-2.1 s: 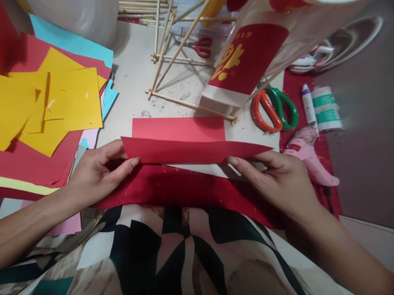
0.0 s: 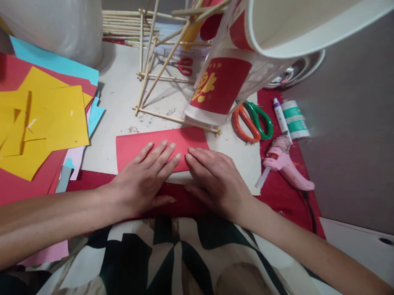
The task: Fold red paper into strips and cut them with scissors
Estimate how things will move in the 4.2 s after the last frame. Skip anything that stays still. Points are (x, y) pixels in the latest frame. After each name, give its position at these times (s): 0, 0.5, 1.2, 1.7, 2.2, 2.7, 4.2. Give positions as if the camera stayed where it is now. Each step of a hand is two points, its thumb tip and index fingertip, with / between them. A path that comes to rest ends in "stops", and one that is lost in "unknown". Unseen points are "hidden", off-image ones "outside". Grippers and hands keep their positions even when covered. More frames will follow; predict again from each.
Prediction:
folded red paper sheet: (164, 152) (165, 152) (164, 152) (166, 152) (168, 162) (169, 176) (199, 149)
left hand: (174, 195)/(180, 157) (174, 207)/(178, 164) (173, 206)/(175, 161) (163, 166)/(156, 128) (154, 167)/(145, 147) (160, 179)/(154, 169) (164, 163)/(162, 164)
right hand: (188, 184)/(182, 160) (189, 180)/(183, 156) (187, 183)/(183, 157) (201, 176)/(200, 145) (203, 168)/(206, 139) (214, 163)/(223, 128) (254, 150)/(244, 158)

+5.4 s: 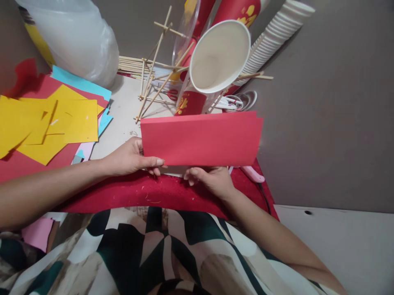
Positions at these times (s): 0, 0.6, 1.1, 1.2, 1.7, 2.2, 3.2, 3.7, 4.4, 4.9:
folded red paper sheet: (198, 140) (206, 129) (198, 138) (199, 139) (182, 155) (186, 154) (180, 158) (177, 167) (159, 166) (159, 170)
left hand: (170, 165)/(164, 167) (164, 150)/(159, 148) (155, 129)/(155, 135) (156, 134)/(153, 137) (151, 129)/(144, 131) (158, 133)/(155, 124) (158, 138)/(154, 137) unknown
right hand: (188, 167)/(188, 177) (220, 145)/(214, 160) (215, 152)/(209, 162) (220, 154)/(209, 160) (239, 146)/(218, 147) (214, 154)/(213, 153) (204, 162)/(203, 157) (203, 166)/(203, 169) (194, 170)/(191, 155) (201, 192)/(188, 179)

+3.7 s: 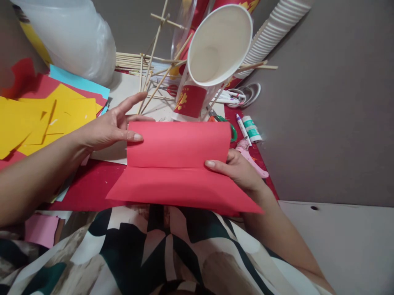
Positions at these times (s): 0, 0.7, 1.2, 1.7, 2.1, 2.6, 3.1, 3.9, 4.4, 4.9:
folded red paper sheet: (177, 164) (160, 164) (160, 168) (157, 169) (159, 150) (160, 152) (160, 156) (157, 155) (158, 157) (152, 161)
right hand: (204, 162)/(203, 166) (195, 167)/(192, 151) (202, 189)/(189, 176) (199, 194)/(189, 188) (188, 174)/(191, 180) (182, 166)/(183, 151) (188, 164)/(190, 159) (170, 190)/(160, 172) (180, 194)/(169, 179) (200, 167)/(205, 178)

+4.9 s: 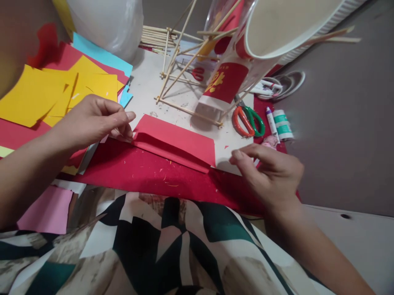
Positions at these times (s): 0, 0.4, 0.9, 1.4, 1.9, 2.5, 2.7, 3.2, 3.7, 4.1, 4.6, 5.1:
folded red paper sheet: (175, 143) (171, 143) (169, 143) (177, 147) (173, 153) (169, 133) (171, 127) (207, 79) (163, 104) (165, 110) (164, 117) (167, 124)
left hand: (137, 114)/(128, 133) (141, 128)/(135, 129) (149, 125)/(143, 119) (151, 112)/(150, 105) (160, 113)/(157, 123) (141, 90)/(142, 98) (140, 85)/(139, 95) (140, 85)/(142, 87) (144, 104)/(146, 99) (148, 107)/(148, 104) (151, 97)/(150, 110) (154, 107)/(152, 117)
right hand: (228, 154)/(231, 167) (188, 146)/(189, 127) (186, 149)/(188, 128) (198, 139)/(196, 141) (195, 147)/(197, 160) (214, 134)/(212, 152) (215, 138)/(213, 154) (234, 139)/(222, 139) (194, 153)/(185, 143) (221, 134)/(203, 141) (194, 151)/(191, 171) (196, 145)/(195, 161)

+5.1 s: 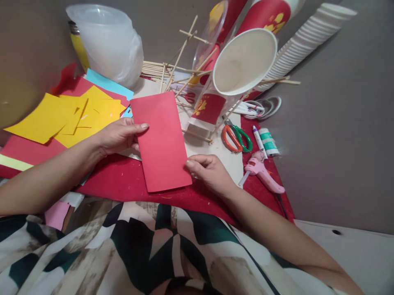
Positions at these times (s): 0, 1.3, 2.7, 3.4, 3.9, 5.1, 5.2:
folded red paper sheet: (161, 142) (164, 161) (157, 161) (155, 152) (161, 150) (146, 161) (148, 163)
left hand: (151, 127)/(148, 136) (150, 122)/(145, 128) (143, 122)/(149, 119) (155, 140)/(150, 137) (153, 143)/(149, 139) (154, 125)/(147, 131) (156, 126)/(148, 133)
right hand: (184, 160)/(186, 175) (177, 164)/(181, 174) (166, 151)/(160, 143) (218, 143)/(209, 151) (193, 149)/(191, 156) (168, 156)/(172, 168) (174, 150)/(177, 164)

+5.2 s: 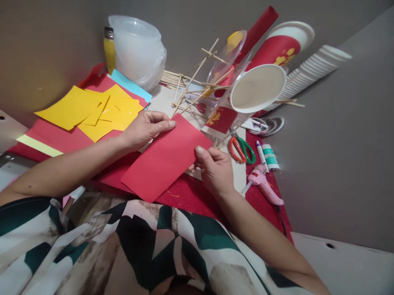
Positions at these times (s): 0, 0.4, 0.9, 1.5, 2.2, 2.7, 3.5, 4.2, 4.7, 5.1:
folded red paper sheet: (167, 158) (182, 150) (181, 134) (176, 127) (183, 125) (184, 117) (181, 128) (173, 155) (165, 167) (164, 171)
left hand: (181, 125)/(171, 131) (186, 141)/(180, 148) (186, 142)/(181, 144) (178, 129)/(171, 139) (183, 130)/(169, 144) (183, 130)/(176, 143) (159, 90)/(153, 112) (158, 109)/(158, 106) (182, 152)/(174, 158) (184, 152)/(167, 157)
right hand: (194, 148)/(193, 163) (214, 141)/(199, 161) (191, 152)/(190, 171) (186, 158)/(186, 170) (191, 152)/(188, 165) (185, 156)/(183, 166) (178, 161)/(177, 169) (183, 182)/(185, 183) (179, 188)/(180, 188) (191, 154)/(191, 167)

